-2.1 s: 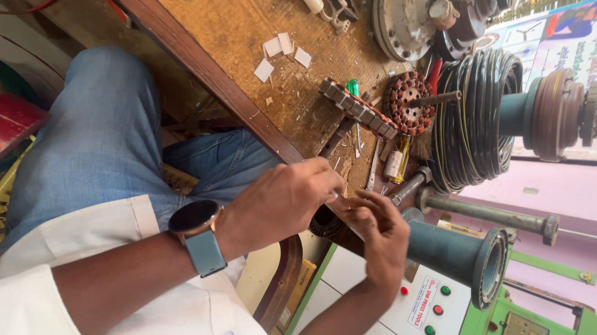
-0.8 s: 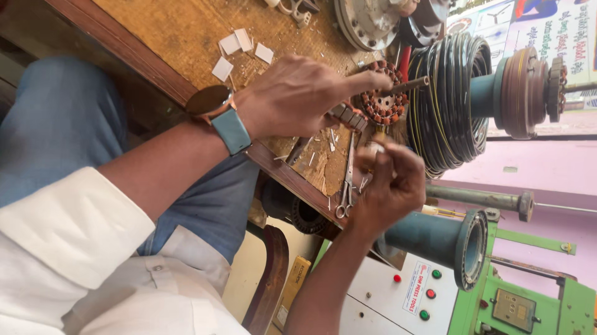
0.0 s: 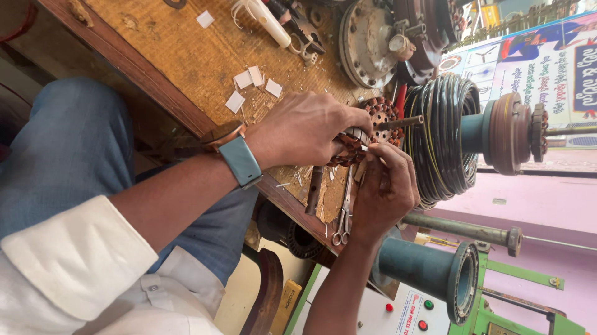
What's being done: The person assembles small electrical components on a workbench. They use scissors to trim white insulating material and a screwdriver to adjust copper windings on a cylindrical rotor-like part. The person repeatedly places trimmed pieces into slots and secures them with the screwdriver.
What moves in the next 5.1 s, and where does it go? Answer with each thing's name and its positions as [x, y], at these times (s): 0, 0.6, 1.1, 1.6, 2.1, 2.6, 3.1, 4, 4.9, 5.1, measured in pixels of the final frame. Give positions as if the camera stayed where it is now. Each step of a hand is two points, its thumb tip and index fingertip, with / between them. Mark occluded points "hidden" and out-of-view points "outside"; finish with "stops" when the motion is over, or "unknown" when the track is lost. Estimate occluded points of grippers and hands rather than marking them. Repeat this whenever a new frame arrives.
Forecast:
copper-wound stator with shaft: [348, 144] [348, 143] [339, 159] [354, 154] [353, 155] [338, 170] [325, 173] [325, 175] [329, 180] [332, 175]
small white insulation piece: [365, 148] [365, 150] [349, 173] [352, 164] [349, 173] [346, 182] [332, 184] hidden hidden hidden
left hand: [343, 144]/[374, 123] [346, 154]/[382, 102] [333, 173]/[335, 158] [330, 161]/[333, 151] [336, 157]/[337, 144] [337, 190]/[342, 159] [329, 189]/[338, 142] [326, 193]/[332, 156] [330, 193]/[327, 164] [333, 191]/[335, 160]
right hand: [372, 152]/[377, 148] [368, 156]/[378, 148] [357, 176]/[366, 171] [359, 170]/[366, 166] [354, 166]/[361, 158] [342, 181]/[364, 161] [331, 185]/[352, 163] [334, 186]/[353, 167] [340, 189]/[351, 175] [340, 184]/[355, 169]

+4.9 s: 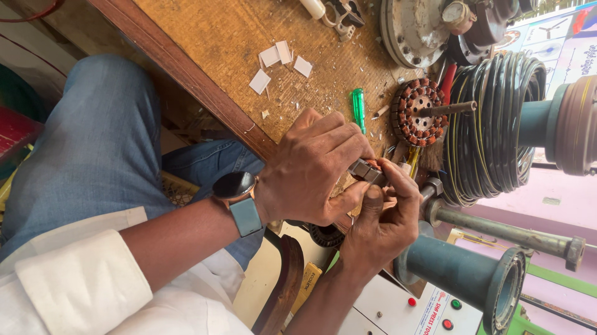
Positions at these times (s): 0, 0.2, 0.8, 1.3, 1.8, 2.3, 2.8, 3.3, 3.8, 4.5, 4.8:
copper-wound stator with shaft: [362, 170] [366, 165] [370, 173] [378, 156] [370, 143] [371, 146] [370, 146] [367, 146] [365, 144] [366, 144] [373, 144]
green-handled screwdriver: [358, 114] [358, 114] [358, 114] [358, 94] [483, 167] [456, 183] [434, 180] [452, 172] [440, 171] [464, 208] [471, 219]
left hand: [362, 185]/[360, 153] [365, 183]/[371, 148] [360, 190]/[386, 158] [362, 143]/[380, 137] [357, 152]/[391, 128] [358, 163]/[388, 135] [370, 172]/[392, 140] [368, 169]/[391, 140] [367, 165]/[391, 139] [363, 170]/[385, 137] [368, 160]/[376, 128]
right hand: [373, 181]/[387, 166] [373, 176]/[391, 159] [368, 185]/[389, 157] [390, 130]/[388, 111] [466, 159]/[484, 147] [457, 185]/[527, 173] [416, 176]/[439, 163] [422, 161]/[451, 145] [412, 159]/[438, 146] [457, 206]/[466, 190] [457, 215]/[466, 204]

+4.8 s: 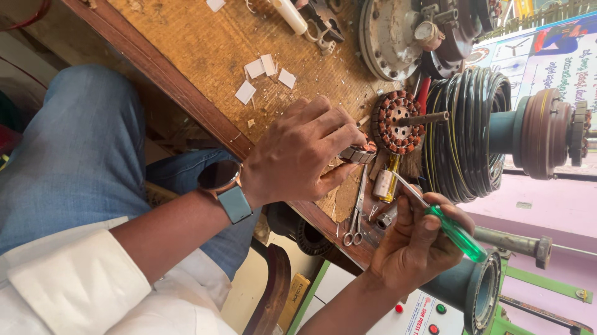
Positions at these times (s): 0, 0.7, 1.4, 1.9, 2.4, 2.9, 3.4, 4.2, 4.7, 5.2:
copper-wound stator with shaft: [354, 152] [347, 148] [351, 150] [349, 148] [350, 143] [359, 142] [363, 146] [335, 121] [327, 119] [327, 119]
green-handled screwdriver: [441, 219] [443, 229] [404, 202] [389, 208] [373, 160] hidden hidden [330, 151] stops
left hand: [350, 167]/[356, 137] [346, 167]/[342, 134] [340, 161]/[356, 130] [339, 148]/[353, 132] [330, 136]/[341, 123] [339, 148]/[365, 123] [339, 157]/[344, 142] outside [208, 48]/[206, 31] [216, 147]/[214, 125]
right hand: [434, 218]/[442, 207] [442, 231]/[439, 216] [390, 195]/[402, 185] [370, 197]/[383, 189] [368, 158]/[369, 151] [346, 172]/[364, 154] [345, 167]/[364, 161] [346, 168]/[364, 151] [386, 227]/[389, 218] [351, 237]/[356, 234]

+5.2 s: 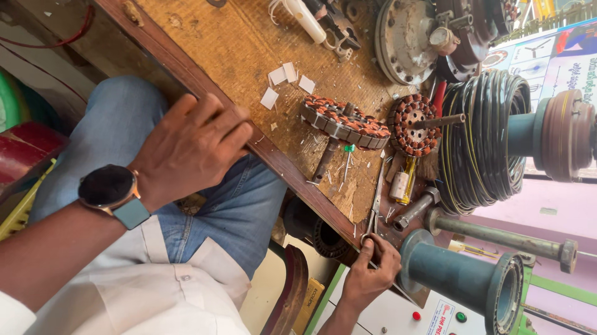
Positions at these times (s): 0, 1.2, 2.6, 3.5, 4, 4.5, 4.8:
metal scissors: [374, 212] [326, 235] [323, 250] [369, 210] stops
small white insulation piece: hidden [342, 209] [338, 196] [366, 225] [361, 230] [356, 235] [345, 248]
left hand: [240, 150]/[239, 129] [338, 203]/[338, 196] [333, 193]/[332, 193] [353, 226]/[357, 217] [365, 252]/[381, 244] [343, 233]/[346, 232] [339, 246]/[345, 238]
right hand: [368, 240]/[373, 237] [295, 297]/[289, 249] [288, 285]/[284, 265] [366, 237]/[378, 231] [381, 256]/[402, 232] [359, 251]/[375, 234] [337, 243]/[349, 235]

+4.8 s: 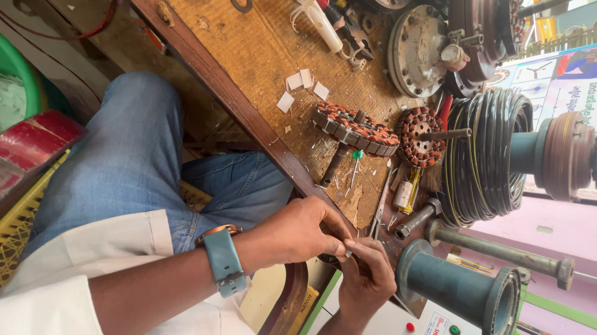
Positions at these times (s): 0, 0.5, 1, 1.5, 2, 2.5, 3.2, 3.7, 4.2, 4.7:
copper-wound stator with shaft: [355, 130] [355, 130] [375, 137] [379, 130] [388, 126] [386, 128] [382, 131] [383, 130] [388, 137] [393, 139]
small white insulation piece: [348, 253] [388, 256] [426, 252] [393, 155] [399, 145] [411, 137] [401, 136] [401, 141] [393, 150] [393, 147]
left hand: [342, 251]/[348, 243] [358, 156]/[390, 153] [370, 142]/[426, 99] [384, 145]/[422, 102] [377, 130]/[411, 104] [385, 132]/[403, 117] [384, 142]/[407, 120] [392, 139]/[396, 109] [379, 147]/[373, 134] [369, 142]/[376, 129]
right hand: [339, 249]/[352, 241] [388, 261]/[396, 257] [426, 256]/[432, 252] [399, 156]/[406, 161] [399, 148]/[405, 154] [411, 136]/[419, 141] [405, 142]/[416, 135] [403, 146]/[416, 139] [399, 157]/[408, 152] [398, 157]/[404, 149]

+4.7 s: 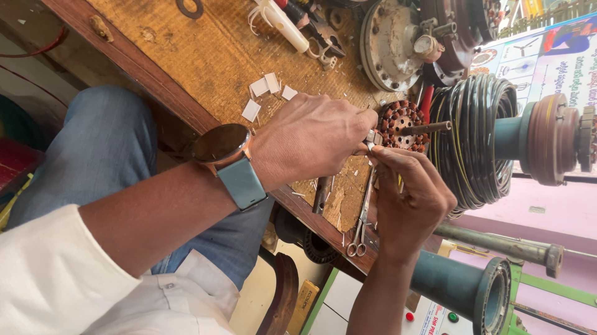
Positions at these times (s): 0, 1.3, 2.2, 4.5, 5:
copper-wound stator with shaft: [369, 139] [343, 183] [339, 177] [334, 129] [334, 129]
small white insulation piece: [370, 146] [341, 197] hidden hidden hidden
left hand: [346, 142]/[352, 128] [332, 208]/[344, 171] [333, 181]/[327, 169] unknown
right hand: [377, 156]/[382, 148] [336, 197]/[363, 171] [335, 196]/[359, 173] [371, 187]/[373, 174] [372, 196]/[372, 187]

